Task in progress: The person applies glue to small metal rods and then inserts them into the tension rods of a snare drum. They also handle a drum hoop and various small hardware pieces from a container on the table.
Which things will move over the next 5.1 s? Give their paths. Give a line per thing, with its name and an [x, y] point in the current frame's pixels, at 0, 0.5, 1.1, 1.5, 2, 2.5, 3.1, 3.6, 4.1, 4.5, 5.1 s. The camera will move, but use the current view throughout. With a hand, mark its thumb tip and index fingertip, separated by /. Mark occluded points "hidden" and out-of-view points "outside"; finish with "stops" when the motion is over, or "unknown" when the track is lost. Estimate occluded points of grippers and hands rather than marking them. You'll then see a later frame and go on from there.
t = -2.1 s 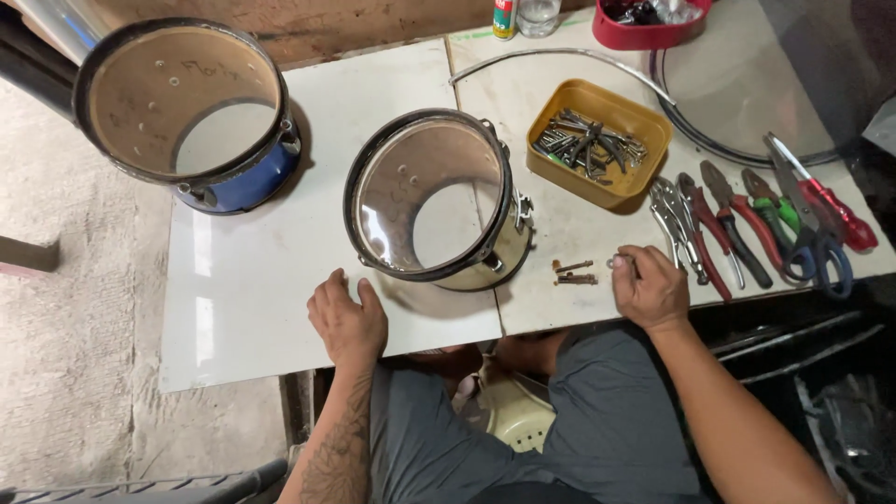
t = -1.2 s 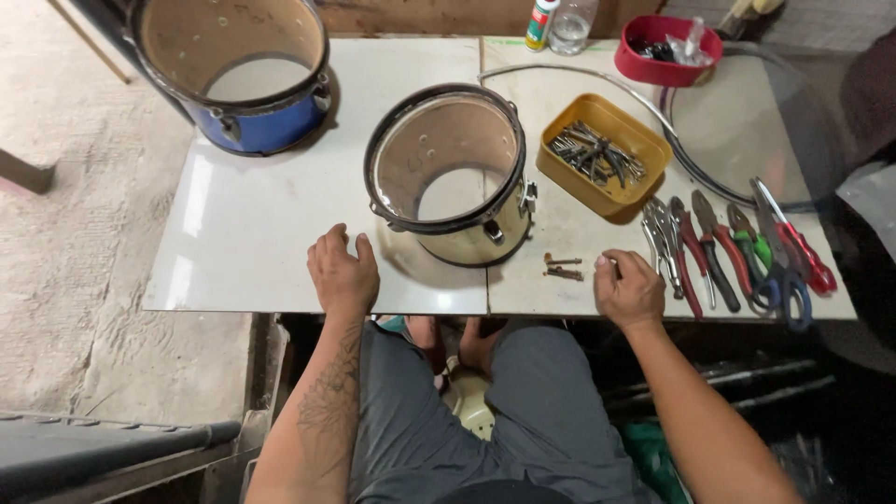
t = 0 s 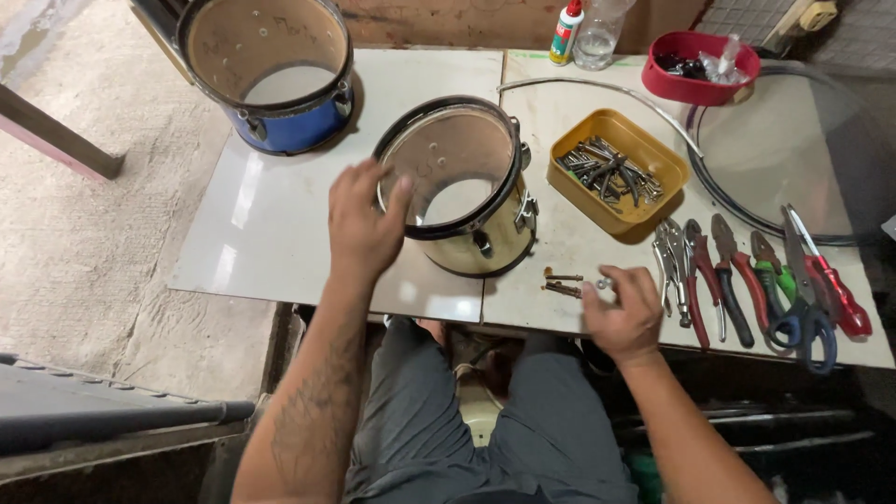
cream drum with black hoop: [456, 185] [452, 183] [453, 181] [454, 180] [445, 182] [445, 182] [445, 182] [425, 194] [406, 218] [407, 219] [415, 198]
metal tension rod: [566, 277] [566, 277] [566, 277] [566, 277] [566, 277] [566, 277] [564, 275] [568, 265] [578, 261] [577, 261] [576, 253]
left hand: [415, 180]/[395, 165] [503, 108]/[475, 83] [494, 128]/[470, 100] [480, 98]/[463, 80] [333, 148]/[335, 140] [408, 242]/[390, 217] [359, 210]/[339, 197] [367, 237]/[365, 238] [359, 276]/[375, 285] [360, 278]/[371, 287] [416, 274]/[424, 271]
right hand: [581, 283]/[595, 268] [463, 265]/[544, 189] [466, 262]/[539, 188] [470, 270]/[547, 188] [631, 300]/[639, 284] [590, 288]/[585, 276] [582, 281]/[580, 271] [587, 273]/[587, 265] [594, 266]/[597, 259] [593, 268]/[596, 261] [591, 260]/[594, 256]

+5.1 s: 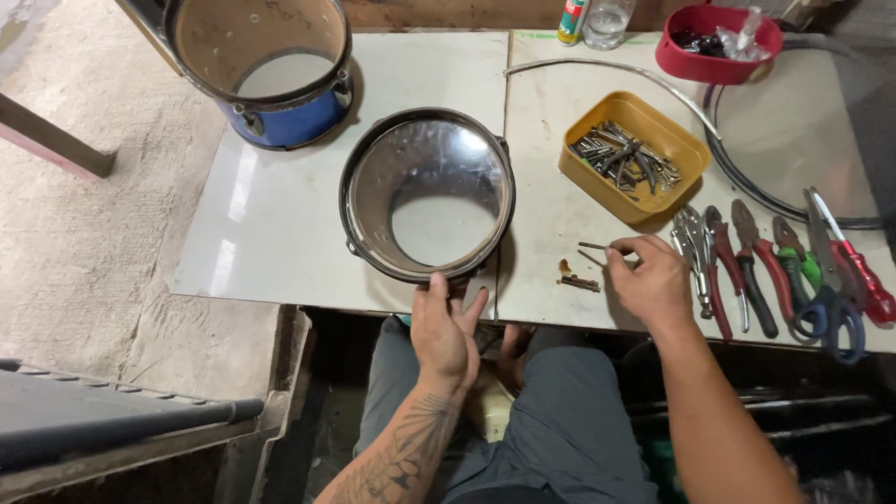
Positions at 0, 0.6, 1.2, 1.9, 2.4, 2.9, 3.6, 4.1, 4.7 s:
metal tension rod: [595, 246] [595, 248] [536, 264] [500, 261] [498, 263] [498, 259] [498, 258] hidden hidden
left hand: [431, 275]/[439, 270] [487, 286]/[472, 266] [433, 297]/[422, 287] [413, 309]/[401, 296] [401, 310]/[389, 297] [396, 312]/[383, 298] [396, 307]/[392, 296] [485, 261]/[491, 256] [494, 255]/[493, 257]
right hand: [610, 253]/[612, 248] [611, 255]/[613, 251] [558, 270]/[554, 264] [512, 264]/[521, 260] [507, 263]/[517, 260] [506, 263]/[518, 261] [618, 274]/[622, 266] [631, 279]/[625, 264] [620, 281]/[619, 271]

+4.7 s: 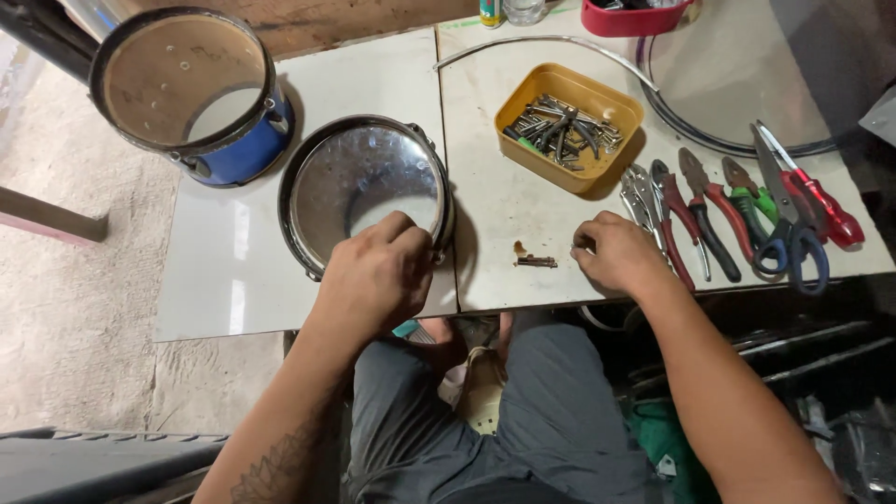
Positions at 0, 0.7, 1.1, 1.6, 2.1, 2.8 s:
metal tension rod: hidden [462, 271] [398, 257] [425, 287] [429, 286] [438, 296]
small silver washer: [568, 243] [559, 240] [505, 236] [456, 264] [452, 271] [455, 283]
left hand: [421, 253]/[420, 255] [451, 280]/[453, 272] [377, 276]/[380, 272] [414, 299]/[410, 295] [420, 296]/[418, 290] [427, 312]/[426, 307]
right hand: [577, 253]/[577, 243] [562, 241]/[561, 234] [508, 233]/[506, 231] [464, 265]/[465, 262] [459, 273]/[461, 271] [460, 286]/[462, 289]

